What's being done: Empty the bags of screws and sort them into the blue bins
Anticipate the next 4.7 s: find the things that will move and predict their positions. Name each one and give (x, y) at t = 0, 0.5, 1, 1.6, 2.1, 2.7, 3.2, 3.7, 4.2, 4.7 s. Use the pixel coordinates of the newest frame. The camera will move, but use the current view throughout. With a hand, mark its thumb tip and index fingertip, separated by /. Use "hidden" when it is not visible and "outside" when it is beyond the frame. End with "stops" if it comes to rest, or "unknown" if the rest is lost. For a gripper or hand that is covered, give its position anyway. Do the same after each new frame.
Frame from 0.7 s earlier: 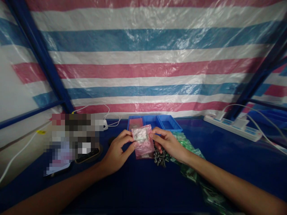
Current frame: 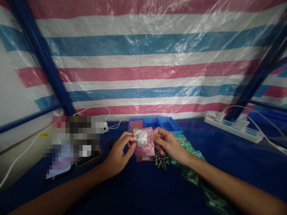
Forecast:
pink zip bag of screws: (144, 142) (144, 143) (146, 145) (148, 146) (150, 147) (150, 142) (145, 133) (145, 140) (143, 141) (139, 144)
left hand: (135, 144)/(138, 144) (136, 145)/(138, 145) (136, 145)/(138, 144) (138, 148)/(141, 146) (137, 149)/(142, 145) (136, 148)/(142, 142) (136, 145)/(141, 137) (139, 150)/(145, 143) (136, 148)/(143, 139) (136, 142)/(136, 150)
right hand: (150, 136)/(154, 139) (150, 137)/(154, 140) (150, 137)/(154, 136) (150, 137)/(152, 137) (151, 136)/(152, 137) (151, 134)/(152, 139) (156, 127)/(153, 143) (151, 136)/(156, 145) (150, 137)/(153, 135) (147, 145)/(147, 146)

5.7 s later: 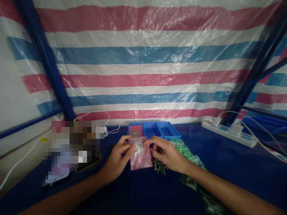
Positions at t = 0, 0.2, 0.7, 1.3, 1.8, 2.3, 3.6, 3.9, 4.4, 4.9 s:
pink zip bag of screws: (140, 153) (141, 153) (138, 152) (140, 147) (146, 132) (137, 130) (135, 131) (135, 131) (136, 130) (136, 133)
left hand: (135, 146)/(136, 155) (135, 147)/(138, 154) (135, 148)/(135, 156) (135, 146)/(136, 148) (134, 146)/(136, 141) (132, 144)/(134, 142) (143, 166)/(145, 157) (142, 166)/(144, 156) (142, 165)/(145, 156) (131, 145)/(136, 141)
right hand: (151, 149)/(144, 146) (149, 151)/(144, 146) (148, 148)/(146, 147) (147, 149)/(147, 144) (151, 132)/(152, 127) (141, 129)/(140, 125) (145, 136)/(143, 138) (144, 138)/(139, 137) (145, 134)/(140, 128) (146, 142)/(141, 137)

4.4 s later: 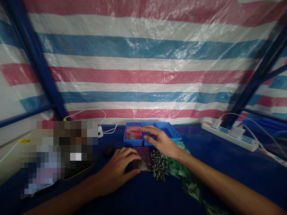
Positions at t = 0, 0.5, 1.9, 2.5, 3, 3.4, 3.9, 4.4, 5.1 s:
pink zip bag of screws: (134, 132) (133, 135) (139, 146) (134, 145) (135, 132) (133, 132) stops
left hand: (139, 171)/(143, 161) (128, 148)/(133, 143) (128, 149)/(135, 140) (130, 147)/(132, 153) (132, 150)/(134, 148) (128, 151)/(132, 140) (131, 153)/(133, 138) (142, 173)/(144, 158) (133, 154)/(138, 155)
right hand: (144, 136)/(138, 130) (144, 145)/(139, 140) (143, 139)/(145, 142) (144, 135)/(146, 150) (137, 124)/(142, 123) (135, 127)/(137, 124) (133, 138)/(133, 132) (139, 135)/(137, 128) (142, 177)/(141, 152)

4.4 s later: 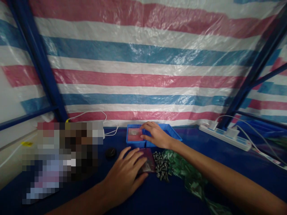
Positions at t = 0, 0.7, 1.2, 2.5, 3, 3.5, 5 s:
pink zip bag of screws: (147, 161) (146, 158) (149, 152) (150, 150) (147, 151) (146, 153) (147, 150)
left hand: (146, 173)/(148, 158) (138, 155)/(142, 156) (139, 154)/(139, 140) (146, 149)/(146, 156) (139, 149)/(137, 159) (139, 148)/(136, 158) (134, 147)/(134, 135)
right hand: (141, 136)/(140, 129) (148, 177)/(145, 152) (152, 144)/(154, 148) (152, 144)/(152, 148) (150, 146)/(148, 146) (150, 146)/(151, 150) (152, 145)/(150, 144)

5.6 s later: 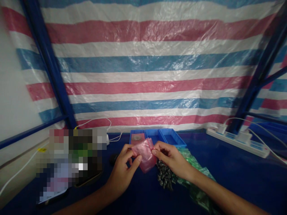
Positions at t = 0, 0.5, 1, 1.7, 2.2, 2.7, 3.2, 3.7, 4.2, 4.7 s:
pink zip bag of screws: (145, 155) (146, 157) (148, 154) (146, 145) (146, 151) (147, 156) (151, 158) (149, 147) (147, 153) (147, 155)
left hand: (141, 156)/(142, 160) (138, 154)/(142, 159) (141, 158)/(147, 164) (139, 156)/(145, 149) (135, 157)/(143, 148) (141, 156)/(139, 166) (141, 161)/(144, 166) (140, 158)/(147, 153) (138, 161)/(143, 147) (139, 159)/(146, 151)
right hand: (153, 151)/(156, 157) (153, 148)/(157, 157) (153, 146)/(157, 155) (157, 144)/(150, 150) (154, 152)/(149, 150) (153, 153)/(153, 158) (152, 150)/(152, 142) (157, 145)/(154, 154) (153, 149)/(156, 157) (152, 150)/(155, 157)

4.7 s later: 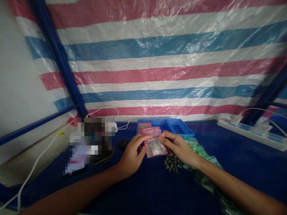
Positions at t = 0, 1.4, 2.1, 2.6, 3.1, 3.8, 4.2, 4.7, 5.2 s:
left hand: (147, 145)/(154, 138) (148, 144)/(151, 152) (146, 147)/(154, 137) (148, 147)/(155, 140) (149, 148)/(156, 139) (150, 143)/(151, 145) (148, 143)/(148, 133) (147, 141)/(147, 143) (146, 142)/(142, 126)
right hand: (159, 138)/(162, 144) (163, 138)/(156, 140) (161, 135)/(162, 142) (160, 137)/(160, 140) (159, 138)/(157, 134) (161, 138)/(159, 143) (159, 139)/(161, 138) (161, 135)/(162, 148) (158, 140)/(160, 134)

